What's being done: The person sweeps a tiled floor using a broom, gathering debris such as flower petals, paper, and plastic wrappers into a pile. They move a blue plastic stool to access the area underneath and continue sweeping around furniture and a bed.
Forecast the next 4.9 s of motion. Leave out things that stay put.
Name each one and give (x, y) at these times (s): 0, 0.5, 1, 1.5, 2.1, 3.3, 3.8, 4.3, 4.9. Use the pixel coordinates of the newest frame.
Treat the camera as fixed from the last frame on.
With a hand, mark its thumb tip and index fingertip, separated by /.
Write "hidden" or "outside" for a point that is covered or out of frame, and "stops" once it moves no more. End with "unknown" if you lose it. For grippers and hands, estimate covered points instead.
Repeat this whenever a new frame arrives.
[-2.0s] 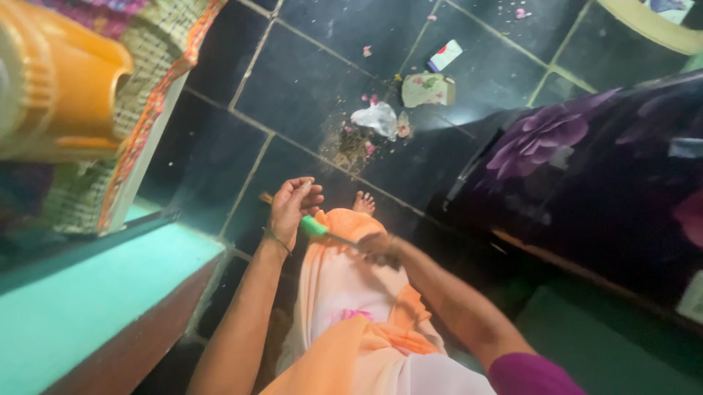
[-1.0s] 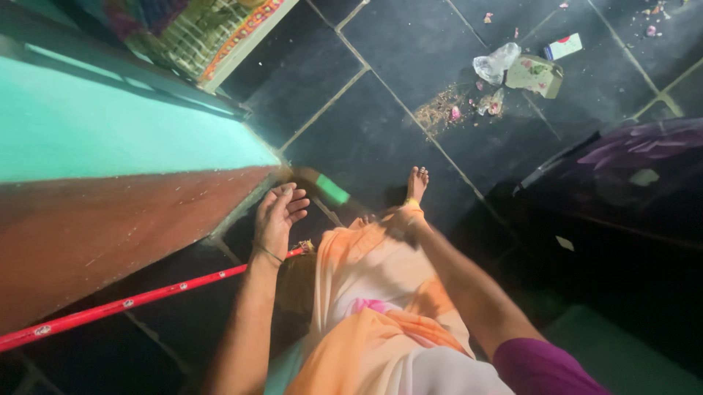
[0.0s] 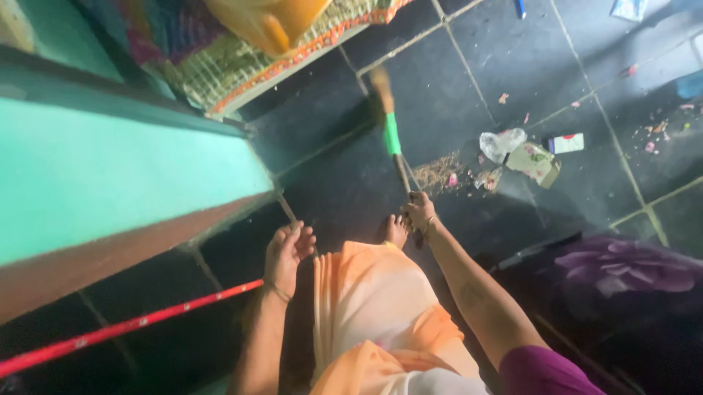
grass broom with green collar: (392, 135) (322, 97) (490, 78) (489, 105) (436, 96) (398, 225) (369, 192) (336, 367) (344, 338)
left hand: (296, 230)/(300, 226) (325, 223)/(329, 220) (379, 176)/(382, 175) (412, 91)/(414, 98) (410, 34)/(411, 42) (393, 133)/(393, 139) (417, 136)/(414, 141) (428, 197)/(424, 199) (439, 310)/(435, 308)
right hand: (402, 203)/(408, 191) (354, 139)/(353, 136) (487, 159)/(487, 157) (507, 170)/(499, 176) (415, 169)/(427, 165) (311, 248)/(327, 253) (309, 214)/(316, 219) (308, 343)/(305, 347) (262, 341)/(272, 347)

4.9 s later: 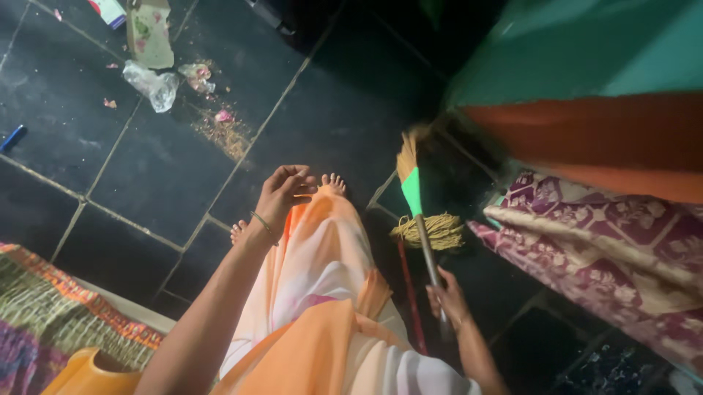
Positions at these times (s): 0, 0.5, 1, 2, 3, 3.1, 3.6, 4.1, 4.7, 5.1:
grass broom with green collar: (412, 192) (472, 156) (401, 45) (301, 141) (222, 192) (195, 172) (54, 124) (209, 209) (127, 176) (129, 201)
pile of petals and dust: (223, 131) (223, 131) (223, 131) (223, 131) (223, 131) (223, 131) (223, 131) (223, 131) (169, 126) (130, 92)
left hand: (299, 174)/(304, 171) (300, 170)/(305, 168) (295, 166)/(299, 163) (135, 234)/(145, 227) (10, 284)/(22, 275) (8, 289)/(21, 279) (5, 294)/(17, 286) (3, 292)/(14, 283) outside/(3, 290) outside
right hand: (428, 285)/(437, 265) (450, 200)/(454, 199) (422, 154)/(425, 127) (306, 199)/(308, 194) (234, 219)/(234, 221) (210, 206)/(211, 211) (162, 211)/(164, 178) (224, 236)/(221, 242) (204, 257)/(210, 228) (162, 226)/(160, 234)

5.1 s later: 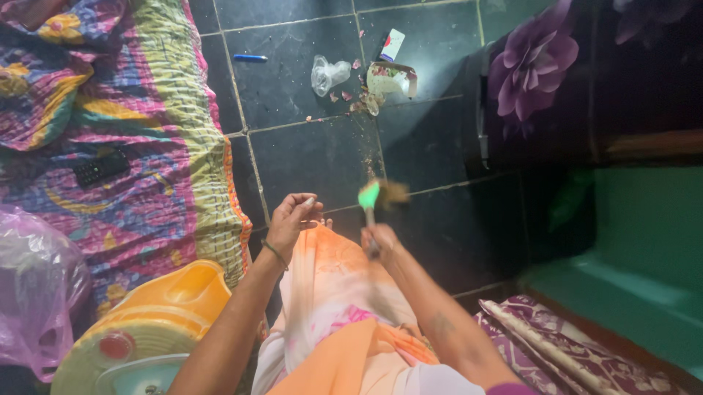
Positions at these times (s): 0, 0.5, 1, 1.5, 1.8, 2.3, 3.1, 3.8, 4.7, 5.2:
grass broom with green collar: (369, 197) (432, 151) (440, 120) (415, 12) (440, 116) outside (319, 77) (293, 152) (319, 49) (235, 135)
small white medicine box: (392, 45) (392, 45) (392, 45) outside stops
torn cardboard carton: (391, 80) (391, 80) (391, 80) (313, 10) (302, 10) stops
pile of petals and dust: (364, 112) (345, 96) stops
left hand: (310, 201)/(313, 199) (304, 178)/(307, 176) (324, 119)/(326, 119) (350, 63)/(352, 66) (346, 58)/(347, 61) (331, 73)/(333, 75) (261, 179)/(267, 175) (263, 206)/(267, 201) (281, 107)/(285, 106) (230, 49)/(236, 48)
right hand: (367, 228)/(372, 236) (435, 234)/(441, 223) (419, 134)/(421, 136) (441, 106)/(440, 94) (435, 148)/(436, 147) (407, 75)/(410, 73) (365, 167)/(365, 166) (347, 156)/(343, 147) (379, 92)/(371, 77) (311, 119)/(302, 118)

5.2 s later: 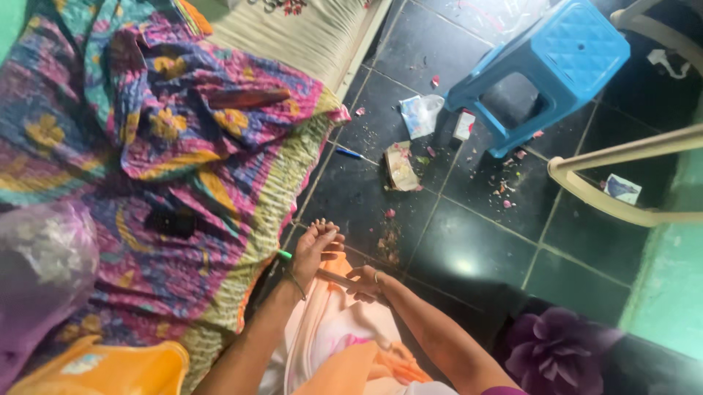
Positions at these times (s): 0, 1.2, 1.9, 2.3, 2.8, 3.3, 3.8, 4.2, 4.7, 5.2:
grass broom with green collar: (286, 255) (356, 97) (387, 159) (376, 172) (417, 220) outside (442, 233) (370, 332) (414, 177) (452, 264)
torn cardboard carton: (401, 167) (401, 167) (401, 167) (401, 167) (401, 167) (401, 167) (401, 167) (401, 167) (407, 157) (405, 130)
pile of petals and dust: (389, 236) (389, 236) (389, 236) (389, 236) (389, 236) (389, 236) (389, 236) (389, 236) (395, 181) (419, 162)
left hand: (330, 232)/(335, 230) (332, 146)/(339, 151) (345, 166)/(351, 175) (355, 180)/(365, 185) (380, 239)/(389, 241) (412, 282)/(417, 283) (368, 230)/(377, 237) (365, 191)/(374, 200) (345, 171)/(355, 181) (418, 168)/(423, 177)
right hand: (352, 287)/(346, 274) (382, 144)/(383, 138) (428, 215)/(427, 204) (419, 246)/(417, 231) (438, 315)/(442, 296) outside (422, 298)/(426, 297) (372, 345)/(372, 345) (394, 223)/(397, 230) (432, 289)/(430, 290)

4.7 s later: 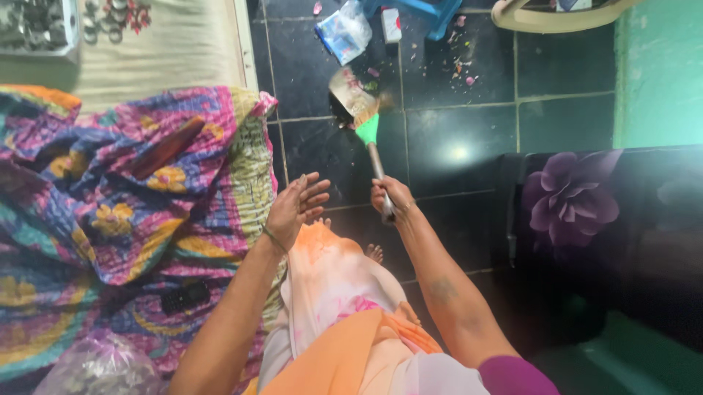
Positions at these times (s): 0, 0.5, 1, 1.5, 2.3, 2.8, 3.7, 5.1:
grass broom with green collar: (368, 129) (444, 183) (517, 92) (477, 84) (456, 73) (435, 34) (413, 85) (424, 42)
torn cardboard carton: (351, 93) (333, 66) stops
pile of petals and dust: (354, 123) (366, 91) stops
left hand: (302, 179)/(316, 177) (366, 134)/(376, 135) (433, 86)/(435, 93) (431, 80)/(433, 87) (375, 40)/(377, 53) (349, 42)/(349, 53) (369, 68)/(362, 70) outside
right hand: (374, 182)/(381, 187) (439, 214)/(437, 215) (514, 168)/(521, 154) (497, 149)/(498, 135) (450, 137)/(460, 129) (420, 116)/(421, 118) (437, 174)/(445, 163) (429, 124)/(439, 121)

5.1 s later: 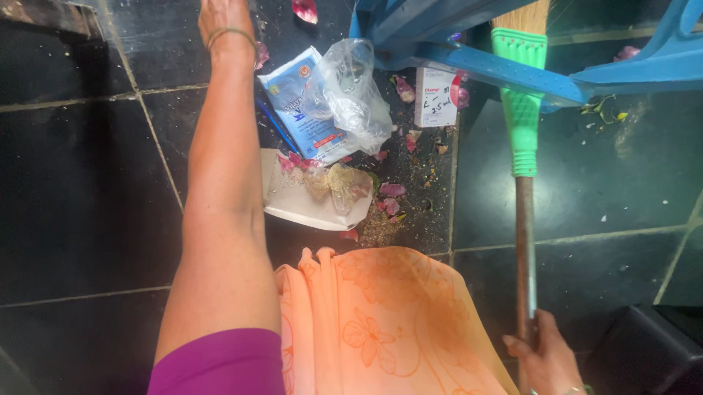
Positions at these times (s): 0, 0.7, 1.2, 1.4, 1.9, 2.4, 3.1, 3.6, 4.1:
grass broom with green collar: (522, 110) (487, 101) (486, 96) (481, 93) (484, 89) (491, 98) (488, 102) (482, 102) (481, 99)
crumpled clear plastic bag: (354, 97) (354, 97) (354, 97) (354, 97) (419, 104) (460, 119) (379, 116) (390, 212) (334, 179)
small white medicine box: (437, 97) (437, 97) (437, 97) (437, 97) (437, 97) (435, 79) (336, 97) (355, 177) (294, 180)
torn cardboard carton: (316, 192) (316, 192) (316, 192) (316, 192) (316, 192) (316, 192) (316, 192) (316, 192) (313, 172)
blue and white packet: (305, 108) (305, 108) (305, 108) (305, 108) (305, 108) (305, 108) (301, 82) (345, 148) (275, 174)
left hand: (237, 7)/outside (296, 179)/(292, 161) (6, 247)/(64, 187) (317, 150)/(313, 143) (393, 114)/(394, 101) (443, 88)/(400, 58) (362, 120)/(319, 109) (380, 210)/(325, 177) (324, 187)/(305, 192)
right hand: (508, 337)/(529, 315) (438, 313)/(455, 299) (434, 310)/(449, 291) (428, 307)/(441, 291) (438, 305)/(450, 291) (453, 309)/(463, 293) (438, 309)/(447, 295) (436, 306)/(446, 291) (431, 306)/(440, 291)

